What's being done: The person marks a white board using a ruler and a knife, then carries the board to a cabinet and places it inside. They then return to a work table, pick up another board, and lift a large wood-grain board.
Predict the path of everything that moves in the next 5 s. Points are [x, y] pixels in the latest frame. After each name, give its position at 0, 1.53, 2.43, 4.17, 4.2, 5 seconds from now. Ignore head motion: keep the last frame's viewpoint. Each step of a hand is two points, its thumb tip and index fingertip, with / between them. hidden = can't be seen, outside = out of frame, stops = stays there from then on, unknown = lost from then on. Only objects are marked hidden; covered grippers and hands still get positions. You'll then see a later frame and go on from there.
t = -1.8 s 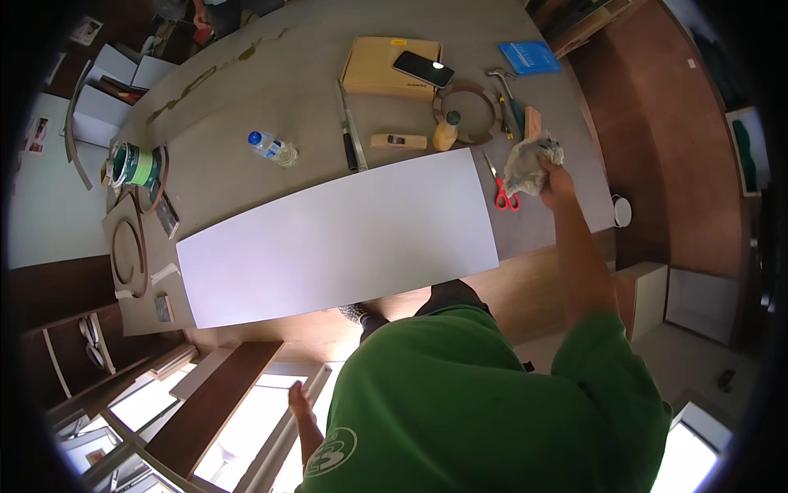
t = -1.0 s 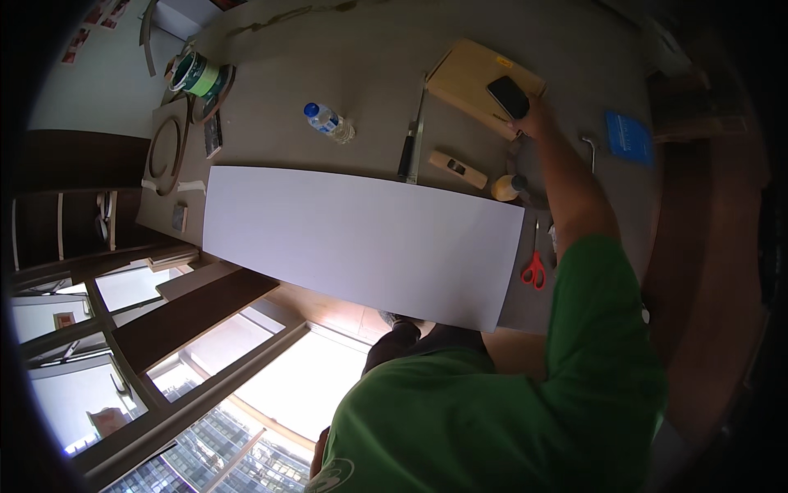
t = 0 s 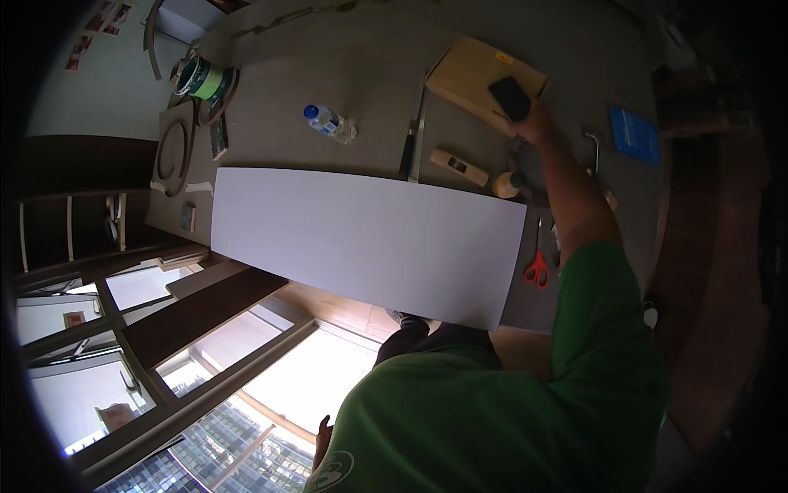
right hand: [511, 127]/[531, 97] [509, 125]/[526, 99] [556, 214]/[555, 203] [360, 261]/[369, 259] [361, 264]/[371, 262] [315, 330]/[325, 329]

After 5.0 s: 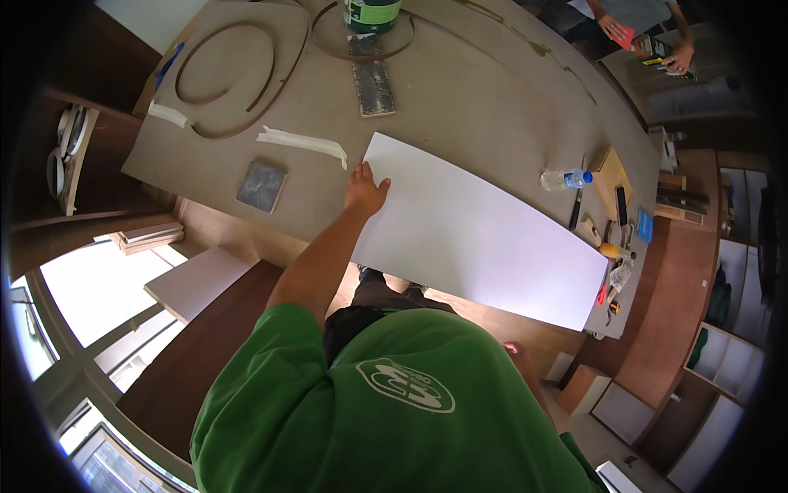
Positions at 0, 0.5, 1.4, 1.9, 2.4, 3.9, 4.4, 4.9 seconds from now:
white board: [483, 238] [483, 238] [490, 248] [490, 247] [484, 244] [451, 234] [476, 248] [492, 255]
left hand: [387, 181]/[363, 162] [353, 258]/[334, 236] [305, 241]/[311, 243] [330, 250]/[337, 252] [381, 272]/[389, 278] [466, 287]/[456, 289] [480, 306]/[474, 293] [494, 309]/[517, 282]
right hand: [501, 348]/[501, 345] [487, 346]/[488, 345] [507, 336]/[508, 334] [552, 289]/[553, 288] [522, 226]/[525, 203] [535, 238]/[537, 213] [533, 284]/[539, 295] [518, 360]/[517, 363]

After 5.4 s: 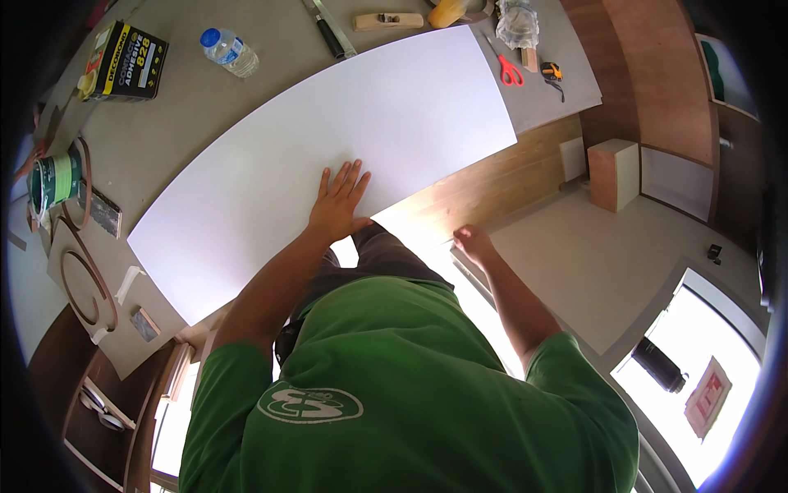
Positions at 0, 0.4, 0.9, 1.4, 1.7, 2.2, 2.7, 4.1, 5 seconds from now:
white board: [326, 157] [322, 156] [322, 162] [309, 172] stops
steel ruler: [335, 27] [335, 27] [335, 27] [335, 27] [335, 27] [337, 28] [335, 24] [459, 264] [509, 165]
right hand: [454, 233]/[456, 235] [459, 162]/[447, 166] [459, 174]/[446, 179] [452, 186]/[442, 197] [392, 115]/[394, 122] [349, 57]/[366, 47] [356, 49]/[364, 43] [453, 244]/[443, 248] [505, 162]/[505, 157]

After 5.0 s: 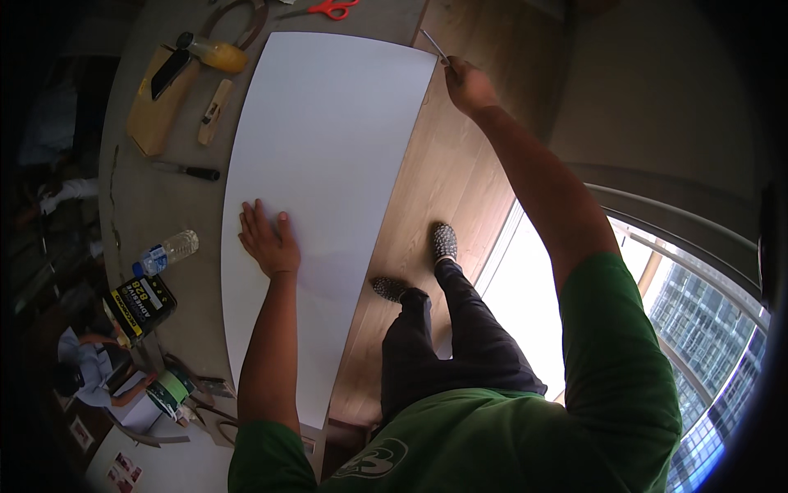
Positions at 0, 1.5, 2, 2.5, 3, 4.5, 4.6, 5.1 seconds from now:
steel ruler: [451, 65] [455, 71] [451, 68] [448, 139] [457, 70] [449, 93] [438, 114] [378, 314]
right hand: [449, 68]/[446, 62] [453, 71]/[448, 61] [448, 69]/[443, 59] [433, 142]/[422, 127] [452, 69]/[451, 60] [448, 92]/[446, 85] [441, 110]/[438, 102] [384, 309]/[372, 298]

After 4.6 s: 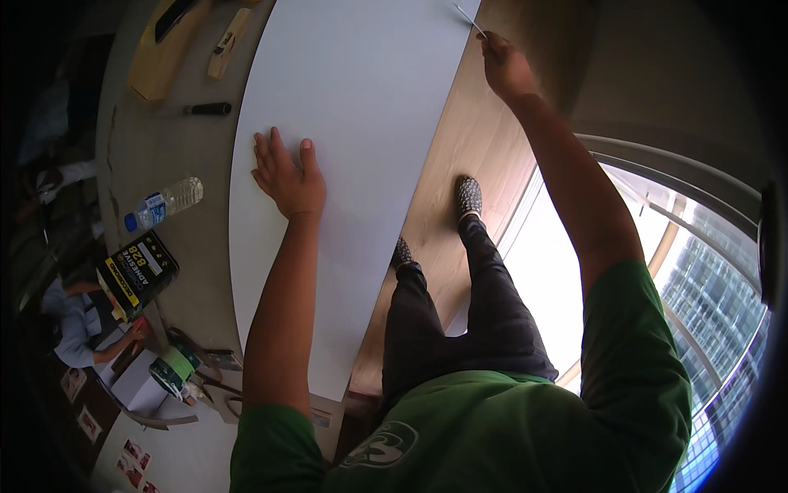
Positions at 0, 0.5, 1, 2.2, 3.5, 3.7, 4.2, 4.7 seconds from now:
white board: [332, 154] [332, 154] [332, 154] [332, 154] [312, 245] [306, 251] [308, 272] [317, 285]
steel ruler: [489, 41] [423, 254] [470, 111] [434, 248] [401, 333] [399, 321] [382, 346] [400, 332]
left hand: [308, 140]/[271, 129] [310, 134]/[276, 120] [290, 269]/[270, 246] [292, 281]/[272, 260] [252, 314]/[233, 306] [251, 322]/[232, 312] [263, 322]/[235, 313] [270, 330]/[245, 318]
right hand: [485, 43]/[481, 36] [420, 258]/[408, 245] [466, 115]/[464, 104] [424, 246]/[425, 234] [391, 331]/[389, 322] [389, 320]/[391, 308] [377, 346]/[376, 337] [392, 333]/[393, 320]

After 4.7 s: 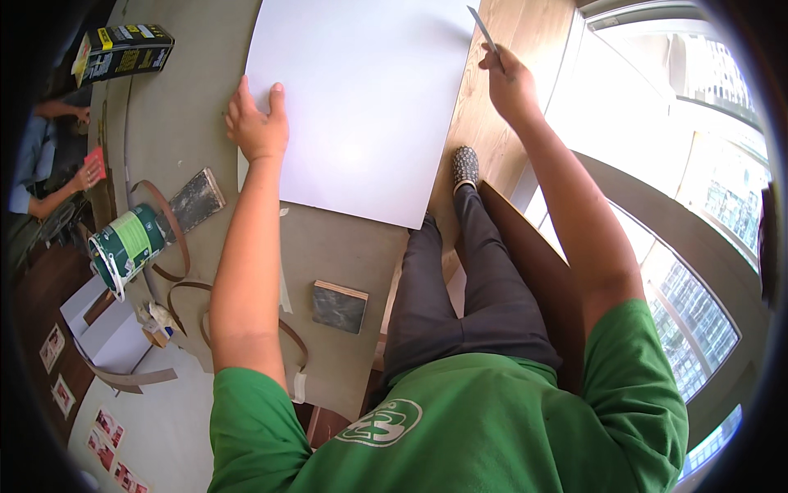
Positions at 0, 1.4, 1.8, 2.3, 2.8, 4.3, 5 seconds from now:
steel ruler: [497, 59] [471, 157] [456, 241] [442, 236] [480, 154] [491, 81] [468, 262]
right hand: [489, 53]/[485, 46] [457, 153]/[454, 142] [447, 248]/[440, 235] [416, 237]/[425, 231] [465, 143]/[464, 144] [479, 75]/[486, 80] [448, 272]/[450, 264]

